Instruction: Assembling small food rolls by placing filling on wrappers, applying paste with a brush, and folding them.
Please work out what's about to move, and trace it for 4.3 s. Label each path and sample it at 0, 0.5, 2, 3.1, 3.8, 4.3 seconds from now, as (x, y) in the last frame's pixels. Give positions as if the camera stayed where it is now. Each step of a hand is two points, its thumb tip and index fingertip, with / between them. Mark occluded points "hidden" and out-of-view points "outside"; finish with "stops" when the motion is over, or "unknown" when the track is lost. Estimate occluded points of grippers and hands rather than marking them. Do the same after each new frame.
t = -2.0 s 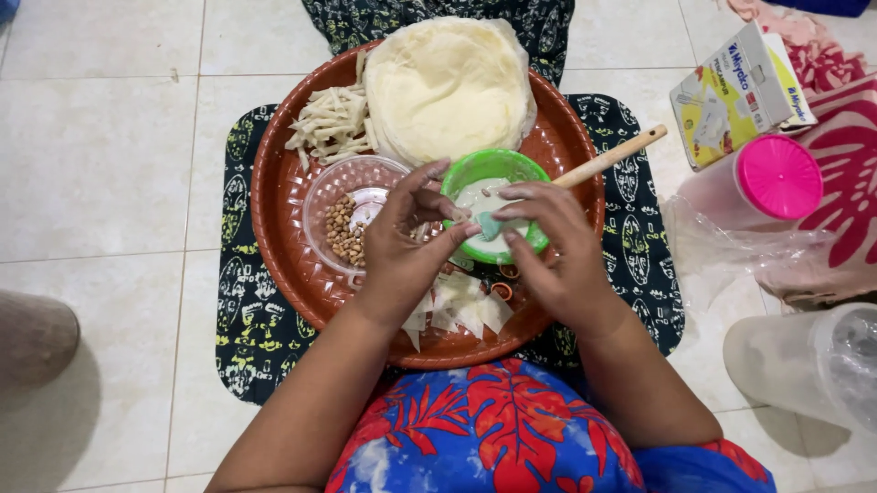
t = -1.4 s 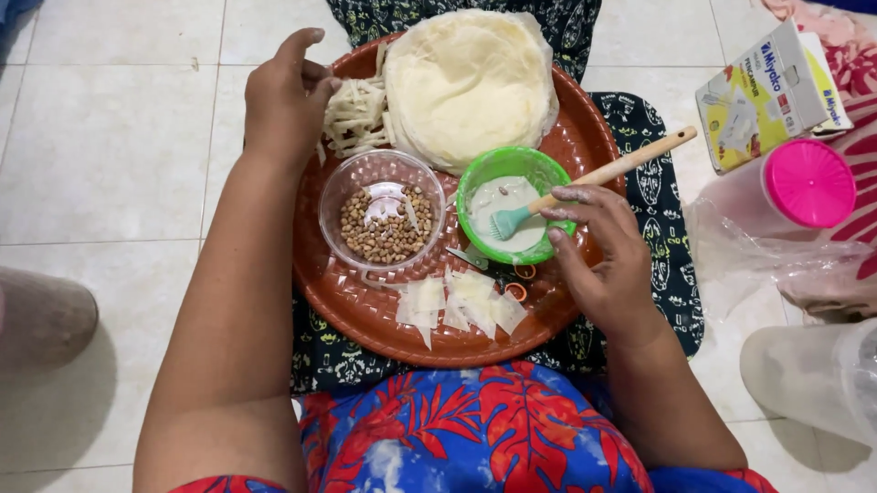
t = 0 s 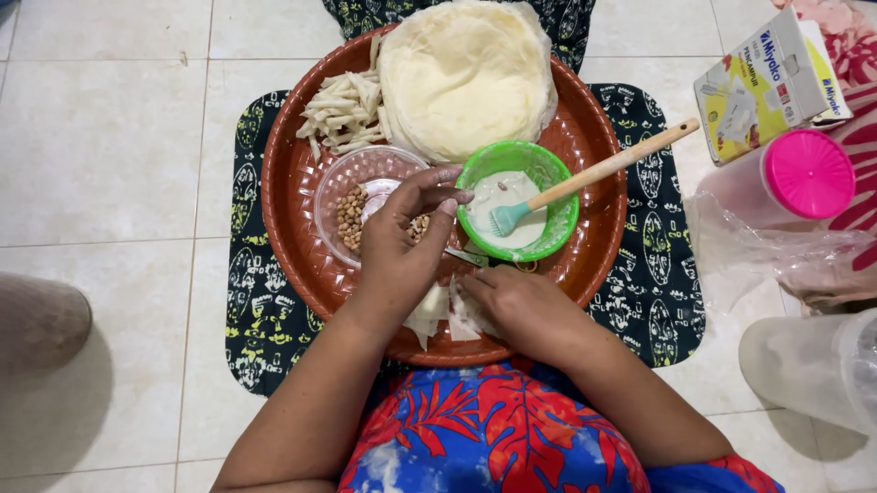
small pale pastry wrapper piece: hidden (494, 268) (317, 203) (439, 201) (473, 203) (473, 209)
left hand: (449, 208)/(453, 172) (473, 284)/(478, 245) (308, 211)/(305, 196) (424, 209)/(417, 188) (462, 219)/(456, 188) (467, 230)/(456, 187)
right hand: (485, 308)/(462, 281) (503, 286)/(499, 250) (378, 205)/(375, 214) (459, 210)/(457, 208) (484, 214)/(484, 221) (487, 223)/(483, 227)

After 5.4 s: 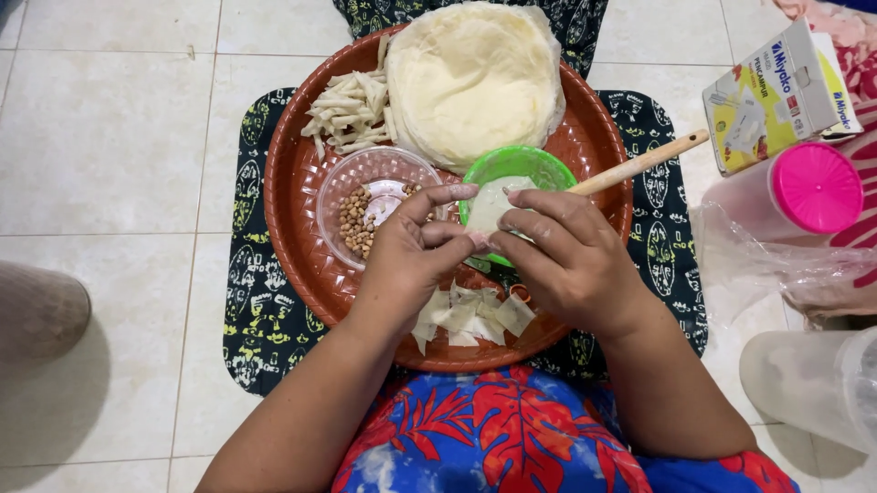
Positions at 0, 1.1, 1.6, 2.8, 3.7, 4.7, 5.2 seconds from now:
small pale pastry wrapper piece: (489, 219) (495, 233) (496, 240) (483, 252) (486, 263) (486, 206) (483, 208)
left hand: (472, 247)/(470, 192) (478, 253)/(482, 196) (479, 252)/(488, 193) (487, 268)/(483, 191) (489, 278)/(505, 196) (485, 221)/(488, 207) (490, 216)/(486, 209)
right hand: (501, 242)/(492, 231) (507, 250)/(503, 239) (507, 246)/(504, 245) (502, 252)/(491, 239) (510, 268)/(505, 257) (536, 225)/(545, 192) (627, 179)/(676, 149)

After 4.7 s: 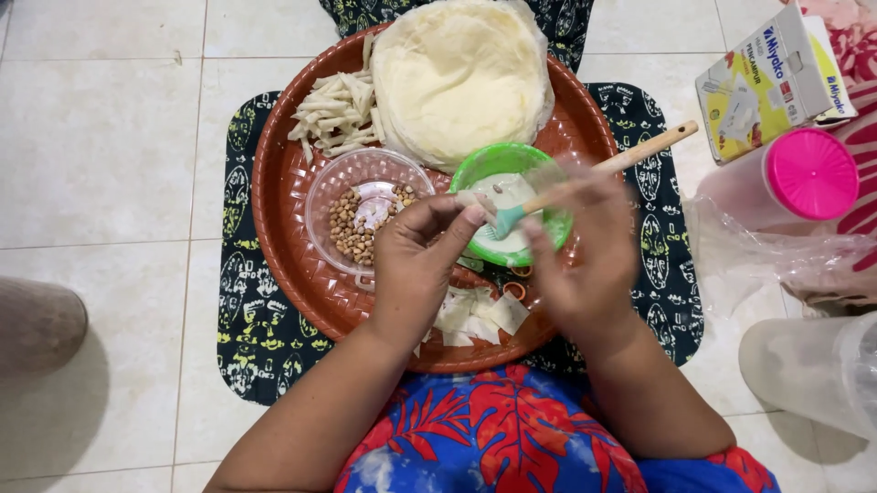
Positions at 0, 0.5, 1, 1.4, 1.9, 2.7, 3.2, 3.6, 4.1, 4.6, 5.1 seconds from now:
wooden-handled brush with teal silicone head: (595, 174) (595, 174) (600, 211) (677, 263) (678, 273) (648, 233) (592, 185) (601, 194) stops
small pale pastry wrapper piece: (476, 204) (474, 206) (474, 210) (476, 207) (486, 209) (482, 210) (480, 209) (478, 212) (482, 214) (482, 216) (482, 225)
left hand: (475, 220)/(478, 205) (481, 214)/(477, 206) (477, 214)/(475, 209) (486, 218)/(478, 210) (489, 222)/(484, 214) (486, 220)/(482, 210) (479, 219)/(478, 209) (478, 220)/(477, 211) (484, 225)/(482, 218) (486, 223)/(480, 216) (489, 232)/(474, 221)
right hand: (526, 222)/(534, 189) (619, 172)/(669, 140) (585, 200)/(583, 192) (713, 256)/(711, 242) (686, 273)/(694, 256) (651, 227)/(651, 216) (597, 176)/(618, 140) (642, 185)/(719, 155) (495, 216)/(500, 205) (491, 221)/(497, 216) (491, 232)/(490, 228)

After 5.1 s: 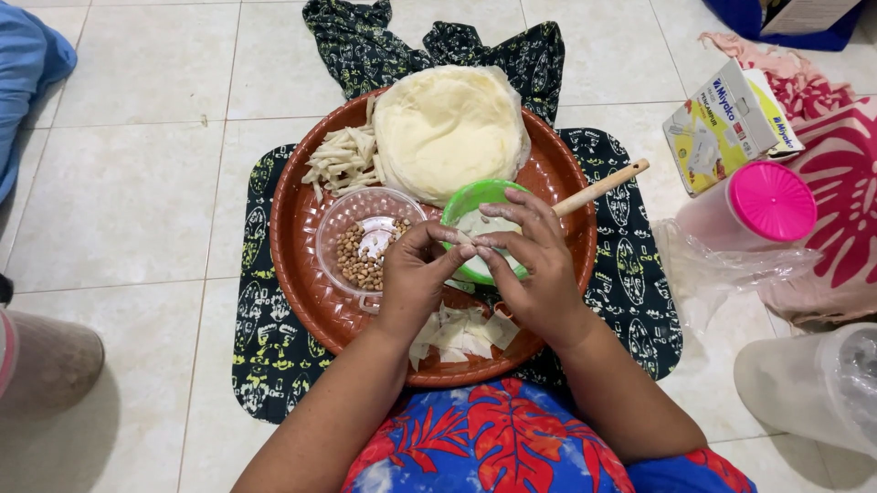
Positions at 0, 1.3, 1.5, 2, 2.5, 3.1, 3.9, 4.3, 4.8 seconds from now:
small pale pastry wrapper piece: hidden hidden hidden hidden hidden hidden (448, 323) (337, 278) (324, 273)
left hand: (475, 249)/(462, 240) (480, 258)/(469, 246) (486, 253)/(472, 244) (412, 212)/(398, 207) (338, 132)/(326, 124) (384, 226)/(384, 212) (436, 336)/(434, 327) (331, 285)/(315, 267) (311, 274)/(307, 271)
right hand: (475, 246)/(474, 243) (475, 258)/(476, 251) (474, 253)/(471, 250) (505, 257)/(509, 246) (497, 318)/(480, 296) (442, 343)/(431, 317) (459, 330)/(457, 321) (403, 248)/(390, 244) (376, 245)/(366, 246)

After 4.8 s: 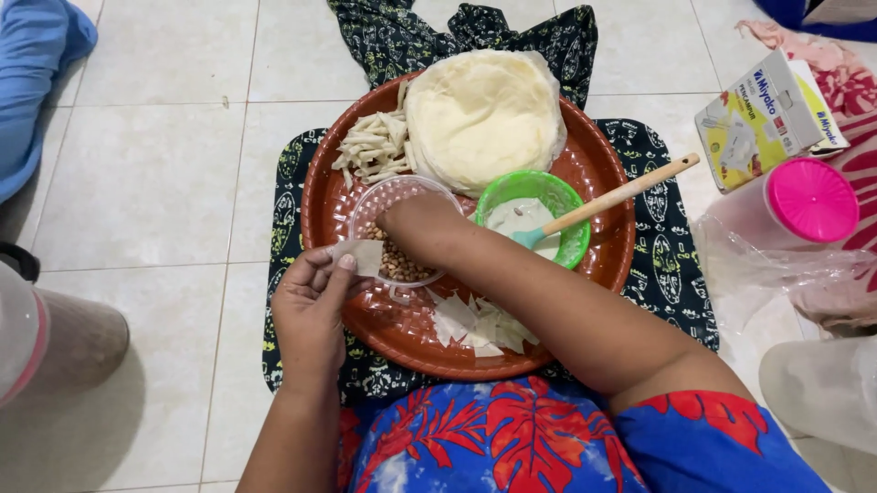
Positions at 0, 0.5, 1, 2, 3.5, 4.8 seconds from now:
small pale pastry wrapper piece: (358, 257) (358, 256) (371, 256) (461, 249) (477, 242) (479, 248)
left hand: (345, 258)/(341, 255) (347, 258)/(344, 244) (360, 258)/(357, 242) (458, 268)/(448, 237) (482, 268)/(464, 231) (475, 272)/(465, 220)
right hand: (404, 231)/(394, 232) (401, 233)/(396, 239) (415, 200)/(408, 202) (467, 256)/(476, 263) (496, 267)/(500, 257) (491, 263)/(492, 259)

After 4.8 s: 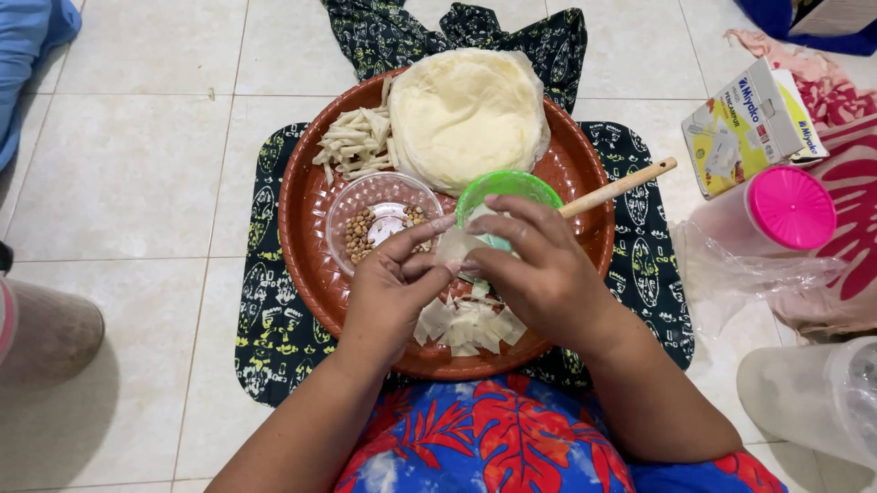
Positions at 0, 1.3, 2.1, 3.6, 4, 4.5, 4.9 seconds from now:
small pale pastry wrapper piece: (459, 249) (457, 250) (452, 254) (463, 250) (463, 254) (473, 251) (482, 229)
left hand: (454, 273)/(447, 221) (452, 275)/(455, 220) (458, 280)/(444, 220) (473, 268)/(458, 200) (463, 268)/(453, 195) (474, 266)/(461, 217) (488, 241)/(480, 233)
right hand: (469, 264)/(470, 261) (472, 252)/(473, 257) (471, 270)/(461, 256) (478, 253)/(474, 244) (494, 258)/(483, 209) (487, 257)/(485, 253) (491, 238)/(491, 231)

